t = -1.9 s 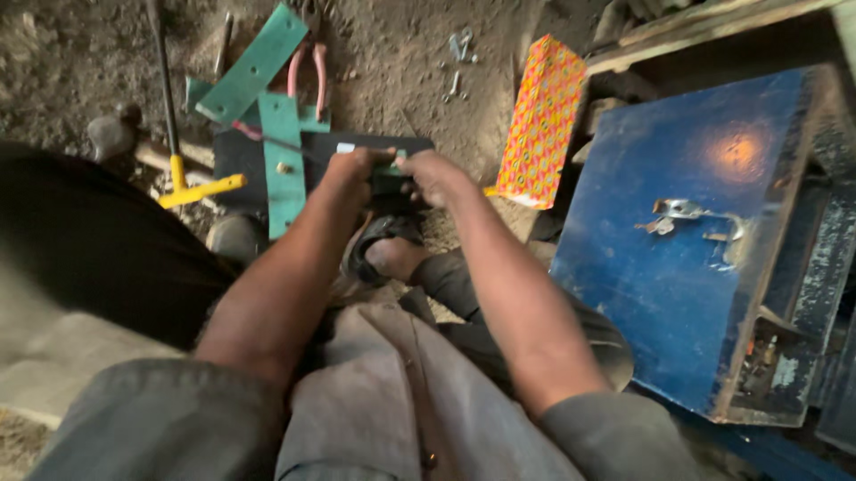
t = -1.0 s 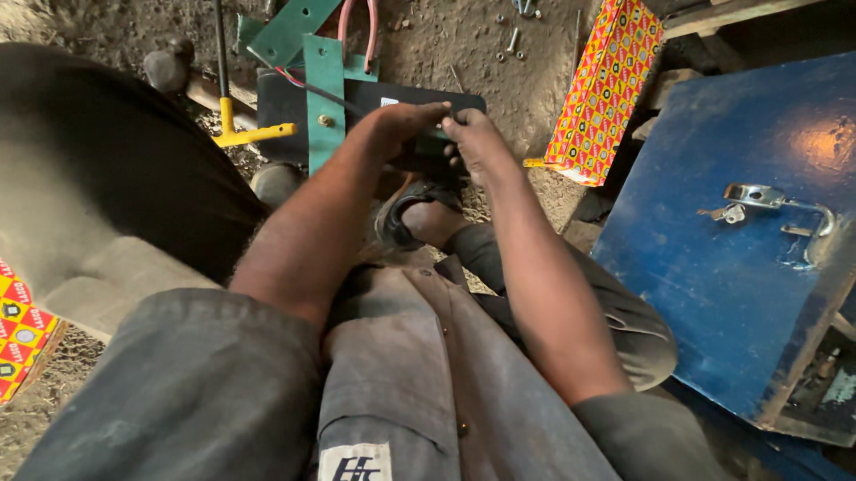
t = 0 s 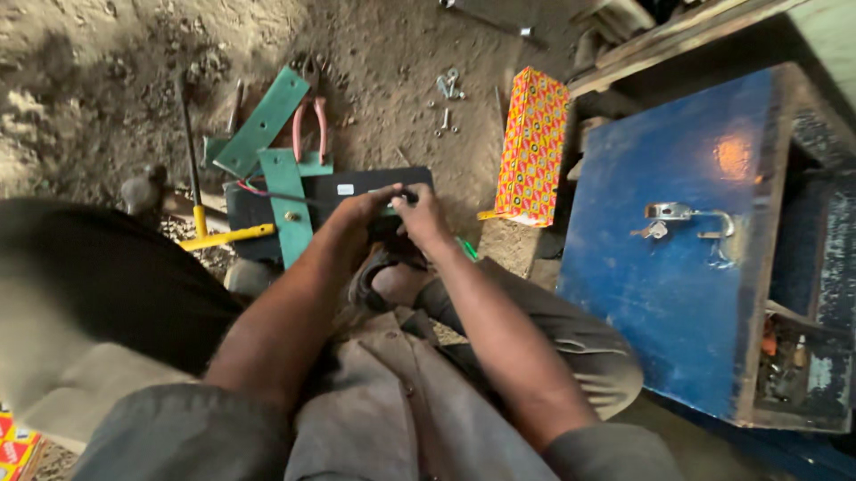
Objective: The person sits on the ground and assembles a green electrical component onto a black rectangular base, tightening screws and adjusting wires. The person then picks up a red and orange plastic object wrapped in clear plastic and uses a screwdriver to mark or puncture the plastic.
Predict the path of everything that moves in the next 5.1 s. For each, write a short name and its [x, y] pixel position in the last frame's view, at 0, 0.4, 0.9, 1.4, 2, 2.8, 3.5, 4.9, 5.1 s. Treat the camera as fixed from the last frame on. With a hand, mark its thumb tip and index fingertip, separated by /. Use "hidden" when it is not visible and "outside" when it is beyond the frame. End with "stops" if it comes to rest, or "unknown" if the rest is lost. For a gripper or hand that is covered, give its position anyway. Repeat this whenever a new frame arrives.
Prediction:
black rectangular tail lamp with green strap and cable: [328, 207] [390, 223] [424, 346] [403, 380] [389, 379] [395, 370] [397, 376] [357, 360] [353, 357]
green rubber strap loop with bolt: [388, 214] [412, 230] [402, 303] [386, 335] [373, 307] [377, 309] [377, 315] [350, 302] [350, 308]
left hand: [397, 186]/[403, 202] [417, 192]/[429, 213] [406, 258]/[418, 278] [400, 292]/[403, 307] [389, 318]/[375, 279] [397, 344]/[377, 270] [392, 352]/[378, 271] [332, 294]/[334, 259] [334, 294]/[339, 263]
right hand: [393, 197]/[403, 189] [423, 216]/[430, 184] [430, 315]/[446, 273] [406, 349]/[415, 309] [380, 331]/[389, 284] [382, 331]/[385, 284] [377, 336]/[392, 278] [363, 301]/[342, 270] [364, 300]/[342, 274]

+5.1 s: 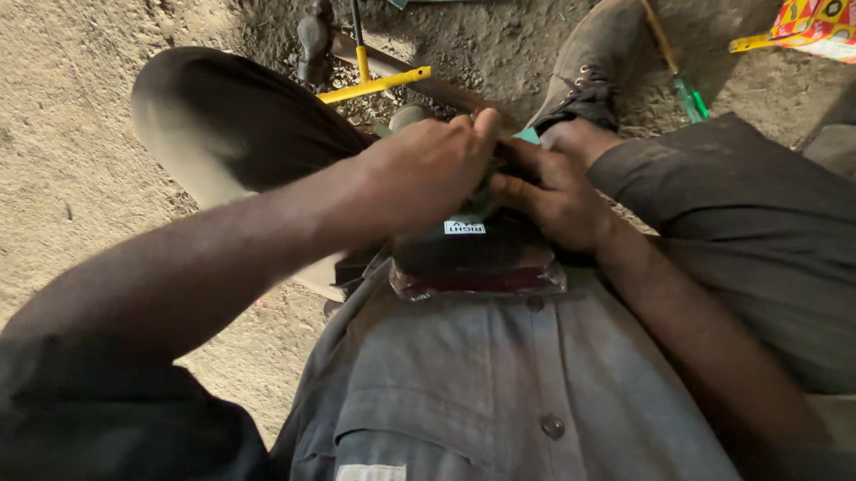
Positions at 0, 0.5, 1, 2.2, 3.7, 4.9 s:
black rectangular tail lamp with green strap and cable: [476, 251] [485, 253] [487, 250] [490, 257] [511, 254] [521, 267]
green rubber strap loop with bolt: [479, 195] [473, 186] [488, 185] [507, 183] [517, 199] [510, 222]
left hand: [460, 177]/[468, 139] [469, 191]/[475, 135] [468, 143]/[488, 138] [499, 195]/[486, 162] [495, 209]/[494, 166] [495, 183]/[484, 190]
right hand: [493, 187]/[475, 152] [500, 186]/[484, 147] [521, 187]/[508, 148] [500, 200]/[536, 145] [551, 163]/[517, 147] [494, 193]/[489, 192]

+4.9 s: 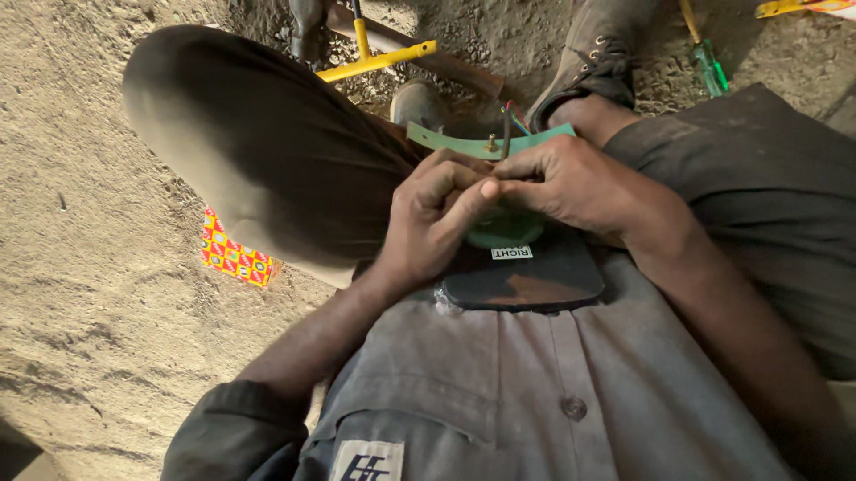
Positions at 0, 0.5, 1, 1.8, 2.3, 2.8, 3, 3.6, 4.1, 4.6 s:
green rubber strap loop with bolt: [504, 222] [511, 217] [505, 225] [496, 212] [496, 207] [489, 198] [490, 193] [497, 196] stops
left hand: [490, 189]/[479, 192] [492, 211]/[490, 197] [483, 207]/[485, 202] [495, 180]/[505, 158] [486, 148]/[501, 135] [489, 143]/[505, 130] [470, 182]/[502, 130] [483, 233]/[487, 167] [488, 232]/[504, 156] [497, 234]/[502, 144]
right hand: [488, 193]/[484, 189] [522, 189]/[507, 169] [553, 221]/[503, 200] [519, 208]/[531, 172] [490, 209]/[530, 137] [499, 183]/[517, 126] [496, 184]/[504, 138] [503, 197]/[499, 162] [502, 205]/[530, 172] [498, 193]/[533, 163]

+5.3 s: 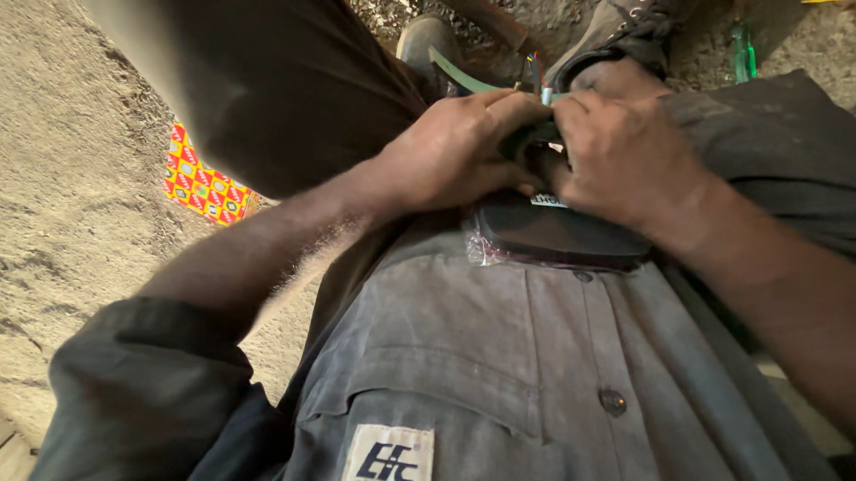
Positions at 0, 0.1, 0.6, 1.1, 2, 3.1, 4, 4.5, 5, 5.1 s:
black rectangular tail lamp with green strap and cable: [551, 227] [551, 230] [551, 227] [541, 216] [524, 215] [520, 209] [517, 36] outside outside outside
green rubber strap loop with bolt: [534, 150] [534, 152] [534, 153] [535, 149] [521, 158] [524, 157] [507, 79] outside outside outside
left hand: [526, 189]/[542, 109] [527, 185]/[542, 114] [530, 190]/[539, 111] [514, 180]/[533, 96] [491, 188]/[511, 123] [505, 121]/[515, 88] [533, 21]/[537, 26] outside outside outside
right hand: [549, 156]/[561, 119] [549, 157]/[561, 121] [550, 148]/[559, 123] [552, 164]/[555, 106] [567, 134]/[531, 122] [551, 118]/[524, 109] outside outside outside outside

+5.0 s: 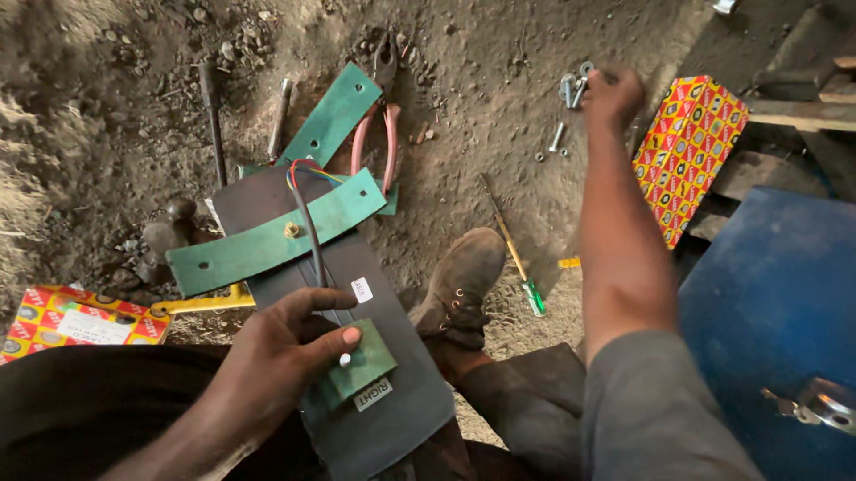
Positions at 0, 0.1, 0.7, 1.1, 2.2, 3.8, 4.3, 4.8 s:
black rectangular tail lamp with green strap and cable: [330, 307] [331, 304] [321, 285] [337, 327] [400, 334] [402, 351] [423, 310] [418, 280]
green rubber strap loop with bolt: [352, 359] [354, 359] [363, 334] [371, 346] [428, 384] [426, 367] [456, 338] [443, 308]
small metal washer and nut: [586, 69] [585, 69] [445, 210] [382, 340] [433, 420] [436, 357] [452, 343] [435, 313]
left hand: [363, 329]/[358, 304] [366, 326]/[355, 302] [377, 304]/[363, 275] [389, 316]/[380, 299] [431, 319]/[430, 314] [440, 338]/[437, 328] [447, 318]/[446, 301] [434, 289]/[431, 281]
right hand: [593, 64]/[596, 61] [587, 51]/[603, 54] [464, 194]/[468, 189] [400, 321]/[403, 319] [445, 408]/[441, 397] [522, 467]/[513, 461] unknown

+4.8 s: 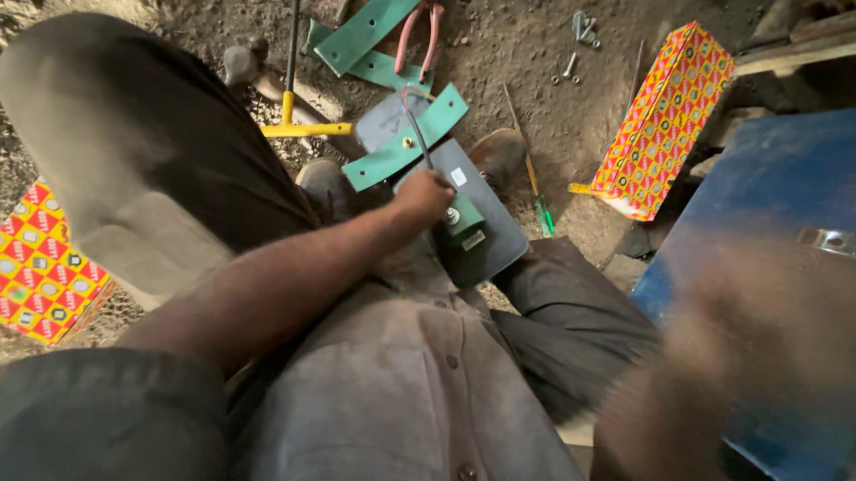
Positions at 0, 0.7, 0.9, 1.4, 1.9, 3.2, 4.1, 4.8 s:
black rectangular tail lamp with green strap and cable: [439, 184] [438, 173] [442, 158] [453, 157] [444, 153] [444, 152] [442, 167] [427, 164]
green rubber strap loop with bolt: [459, 216] [435, 220] [440, 205] [455, 195] [440, 196] [451, 189] [443, 224] [416, 218]
small metal washer and nut: [452, 215] [424, 222] [429, 204] [451, 190] [432, 193] [450, 182] [434, 227] [404, 223]
left hand: [454, 191]/[450, 190] [408, 76]/[413, 89] [362, 87]/[363, 87] [368, 162]/[357, 158] [367, 94]/[354, 115] [383, 117]/[388, 117] [389, 141]/[348, 140] [407, 125]/[400, 127]
right hand: [714, 283]/[746, 218] [459, 190]/[476, 182] [473, 177]/[487, 171] [487, 177]/[489, 173] [474, 176]/[487, 168] [484, 169]/[489, 157] [561, 53]/[578, 58] [573, 23]/[589, 21]

